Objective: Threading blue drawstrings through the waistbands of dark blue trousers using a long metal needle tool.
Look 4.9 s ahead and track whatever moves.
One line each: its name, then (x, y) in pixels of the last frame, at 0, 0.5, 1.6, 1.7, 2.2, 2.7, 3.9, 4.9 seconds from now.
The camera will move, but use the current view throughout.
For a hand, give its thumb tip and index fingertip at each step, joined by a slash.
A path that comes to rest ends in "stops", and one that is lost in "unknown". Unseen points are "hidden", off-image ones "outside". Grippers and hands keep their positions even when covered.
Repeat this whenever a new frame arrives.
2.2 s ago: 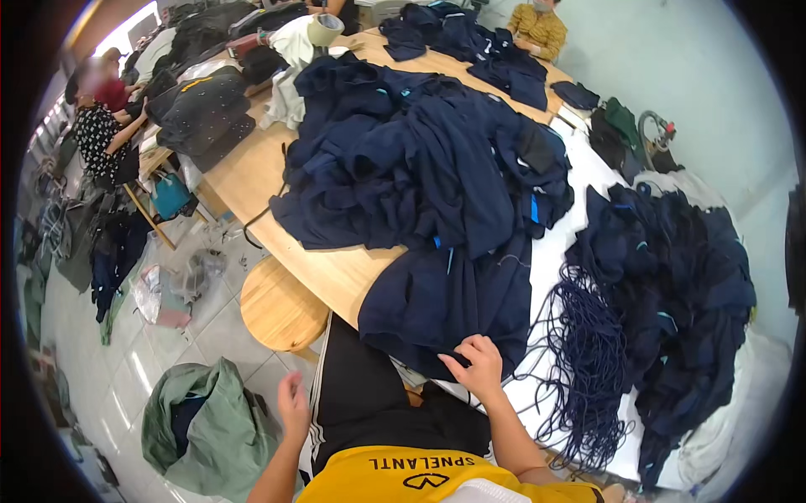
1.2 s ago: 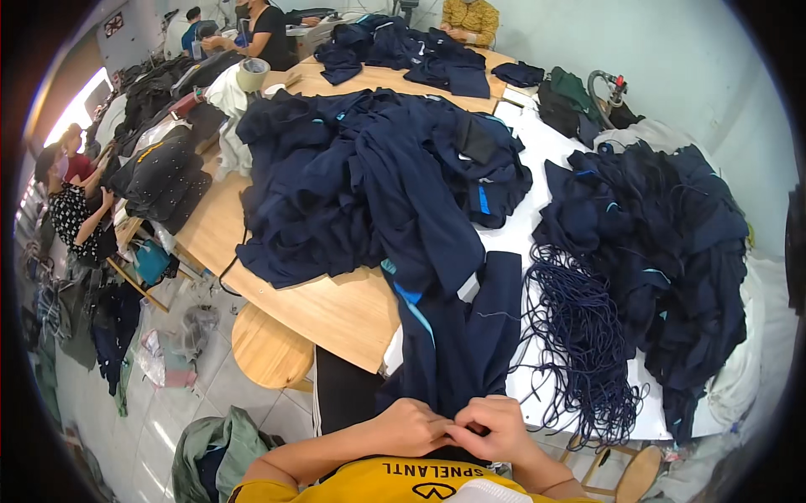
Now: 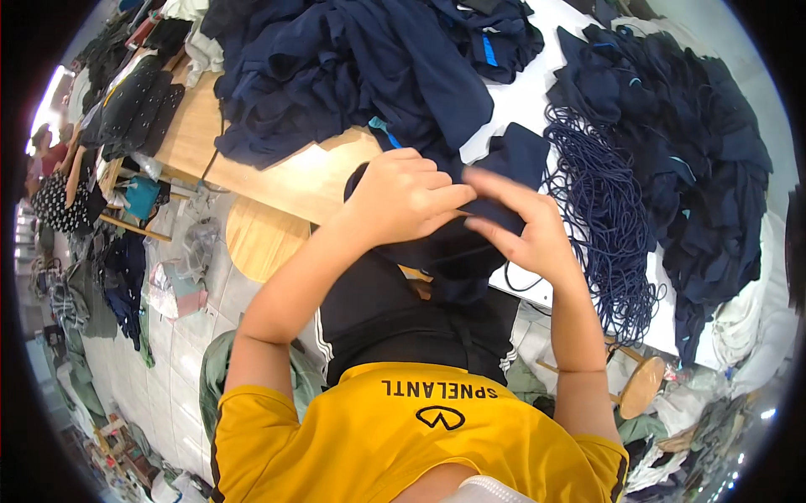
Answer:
navy trousers with light blue stripes: (460, 214) (457, 209) (432, 195) (425, 196) (424, 197) (433, 198) (427, 212) (415, 214)
left hand: (455, 206)/(460, 195) (430, 273)/(418, 265) (386, 150)/(372, 145) (373, 150)/(360, 148) (373, 153)/(358, 151) (416, 196)/(405, 182) (387, 216)/(402, 202) (415, 277)/(412, 255)
right hand: (473, 225)/(475, 179) (434, 270)/(425, 208) (416, 212)/(407, 204) (437, 201)/(419, 218) (432, 206)/(428, 224) (464, 223)/(503, 173) (440, 282)/(476, 224) (503, 251)/(520, 241)

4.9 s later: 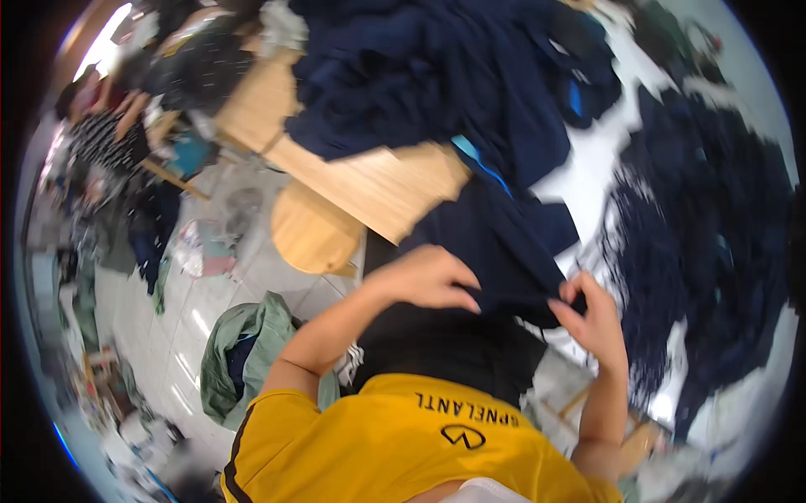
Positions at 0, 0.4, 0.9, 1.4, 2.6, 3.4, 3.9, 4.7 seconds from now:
navy trousers with light blue stripes: (485, 251) (489, 278) (490, 277) (491, 264) (500, 259) (497, 255) (495, 250) (524, 268)
left hand: (470, 311)/(471, 289) (478, 357)/(467, 336) (470, 351)/(467, 335) (458, 325)/(461, 309) (465, 316)/(464, 297) (486, 326)/(483, 312) (409, 249)/(406, 237) (482, 313)/(460, 298)
right hand: (556, 307)/(574, 301) (537, 352)/(532, 325) (540, 343)/(557, 338) (555, 329)/(578, 331) (544, 322)/(554, 328) (498, 330)/(514, 301) (541, 332)/(574, 273) (596, 313)/(613, 319)

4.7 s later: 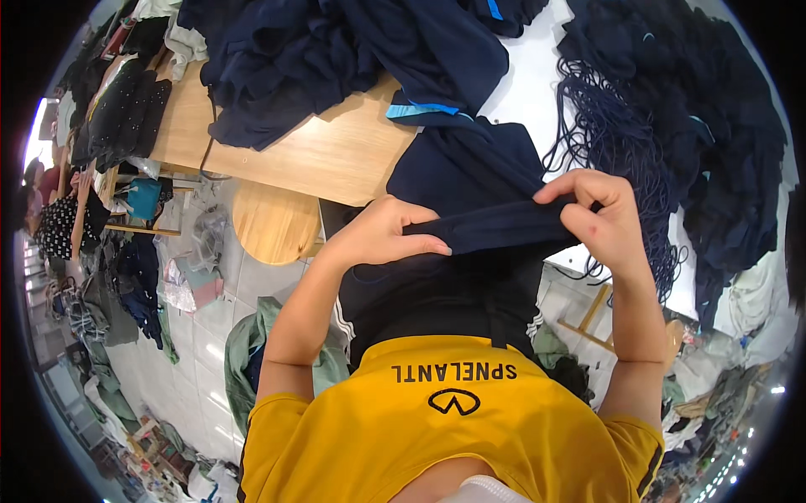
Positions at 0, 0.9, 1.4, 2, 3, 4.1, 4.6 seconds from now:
navy trousers with light blue stripes: (472, 189) (426, 195) (469, 197) (469, 226) (450, 203) (454, 218) (460, 221)
left hand: (443, 251)/(417, 242) (278, 196)/(293, 169) (437, 209)/(431, 190) (425, 293)/(415, 281) (391, 170)/(407, 167) (379, 241)/(359, 246) (450, 289)/(443, 274)
right hand: (571, 215)/(594, 217) (502, 281)/(508, 201) (549, 218)/(546, 206) (569, 257)/(572, 247) (505, 287)/(563, 197) (589, 244)/(603, 256) (542, 256)/(533, 231)

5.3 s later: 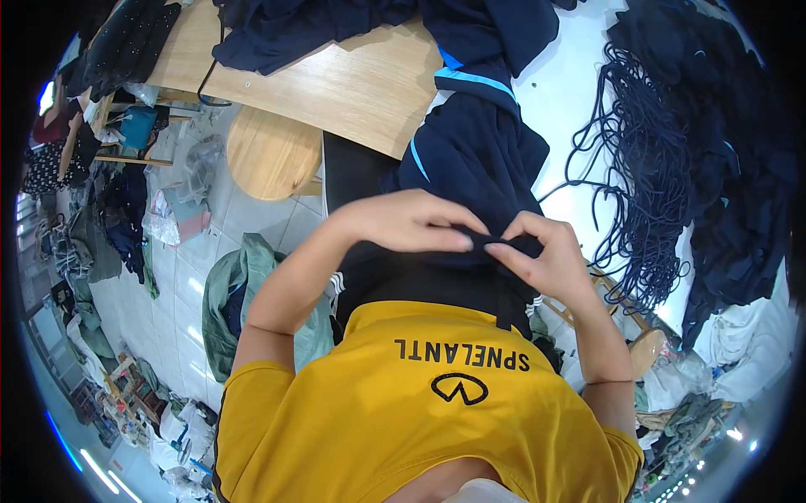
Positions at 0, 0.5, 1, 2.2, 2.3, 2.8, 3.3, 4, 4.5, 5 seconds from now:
navy trousers with light blue stripes: (476, 170) (479, 178) (489, 174) (529, 109) (498, 124) (474, 127) (475, 121) (423, 67) (562, 30) hidden
long metal threading needle: hidden hidden (454, 207) (261, 68) (299, 21) (358, 32) (311, 23) hidden hidden hidden
navy drawstring: hidden hidden hidden (400, 146) (402, 106) (500, 61) (480, 67) (470, 111) hidden hidden
left hand: (464, 246)/(478, 237) (449, 232)/(446, 232) (474, 199)/(480, 206) (171, 77)/(177, 57) (196, 39)/(203, 26) (255, 28)/(265, 19) (200, 59)/(213, 46) (254, 38)/(263, 11) (356, 130)/(338, 36) (406, 140)/(416, 94)
right hand: (494, 252)/(507, 240) (527, 237)/(549, 246) (537, 219)/(556, 230) (557, 99)/(552, 49) (462, 101)/(452, 35) (459, 90)/(445, 62) (490, 108)/(485, 74) (560, 151)/(581, 75) (670, 54)/(670, 38) (634, 139)/(635, 142)

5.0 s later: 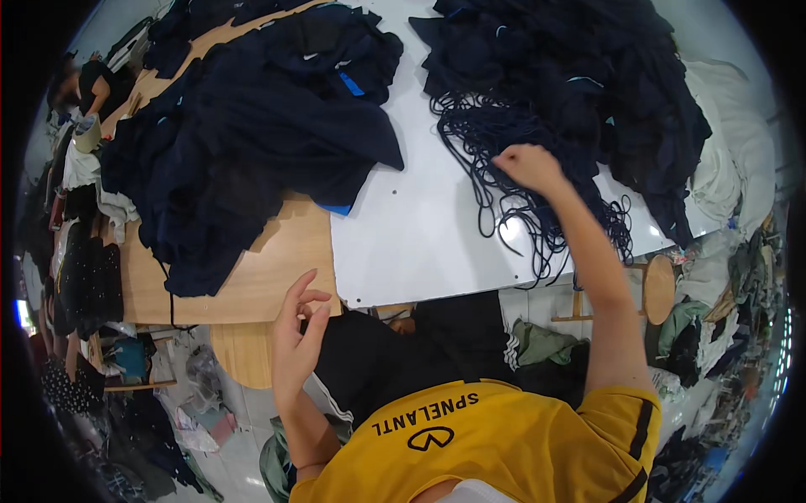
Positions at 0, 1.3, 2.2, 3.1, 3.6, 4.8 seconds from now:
long metal threading needle: hidden hidden hidden (308, 272) (321, 281) (341, 287)
navy drawstring: (494, 170) (384, 288) (441, 288) (401, 254) (403, 276) (380, 274)
left hand: (324, 310)/(312, 274) (371, 344)/(387, 300) (420, 300)/(430, 284) (296, 303)/(284, 276) (286, 302)/(278, 275) (315, 297)/(301, 264)
right hand: (499, 161)/(505, 161) (413, 214)/(392, 149) (441, 240)/(437, 234) (467, 142)/(463, 146) (386, 243)/(367, 218) (397, 200)/(390, 203)

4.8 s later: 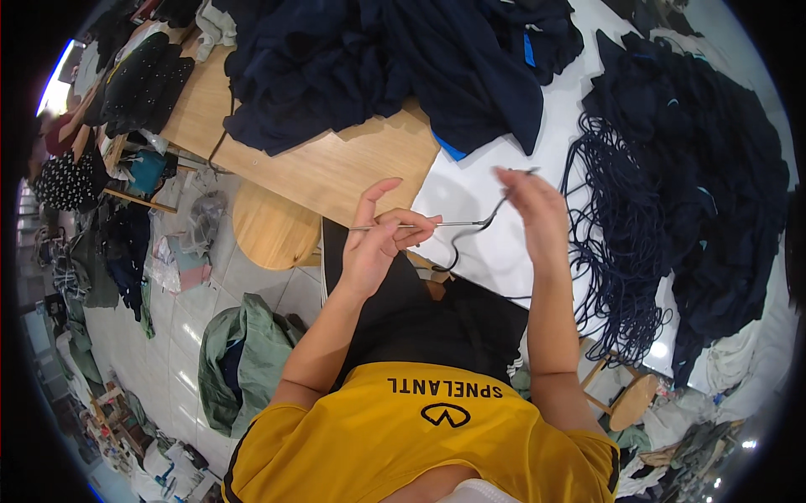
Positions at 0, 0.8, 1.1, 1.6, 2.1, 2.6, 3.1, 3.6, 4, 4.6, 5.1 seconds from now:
navy trousers with bright blue stripes: (472, 91) (488, 88) (507, 201) (490, 195) (459, 171) (449, 178) (448, 182) (445, 183) (447, 185) (458, 195) (465, 205)
long metal threading needle: (422, 225) (624, 253) (602, 213) (605, 228) (582, 222) (553, 214) (517, 206) (495, 240) (493, 272) hidden hidden
navy drawstring: (463, 236) (526, 298) (527, 295) (528, 285) (497, 301) (498, 298) (512, 300) (516, 301) (509, 297) (498, 290) (529, 310)
left hand: (391, 220)/(395, 179) (481, 165)/(478, 159) (450, 212)/(444, 209) (441, 211)/(440, 202) (413, 199)/(409, 171) (381, 168)/(386, 171) (462, 199)/(451, 197) (461, 203)/(452, 215) (496, 247)/(491, 247) (448, 247)/(448, 237) (457, 247)/(446, 239)
right hand: (520, 182)/(509, 179) (614, 255)/(600, 258) (552, 214)/(574, 223) (589, 232)/(578, 223) (520, 220)/(547, 210) (524, 207)/(538, 210) (540, 242)/(538, 224) (525, 256)/(521, 245) (474, 269)/(486, 220) (513, 238)/(528, 247) (528, 223)/(510, 223)

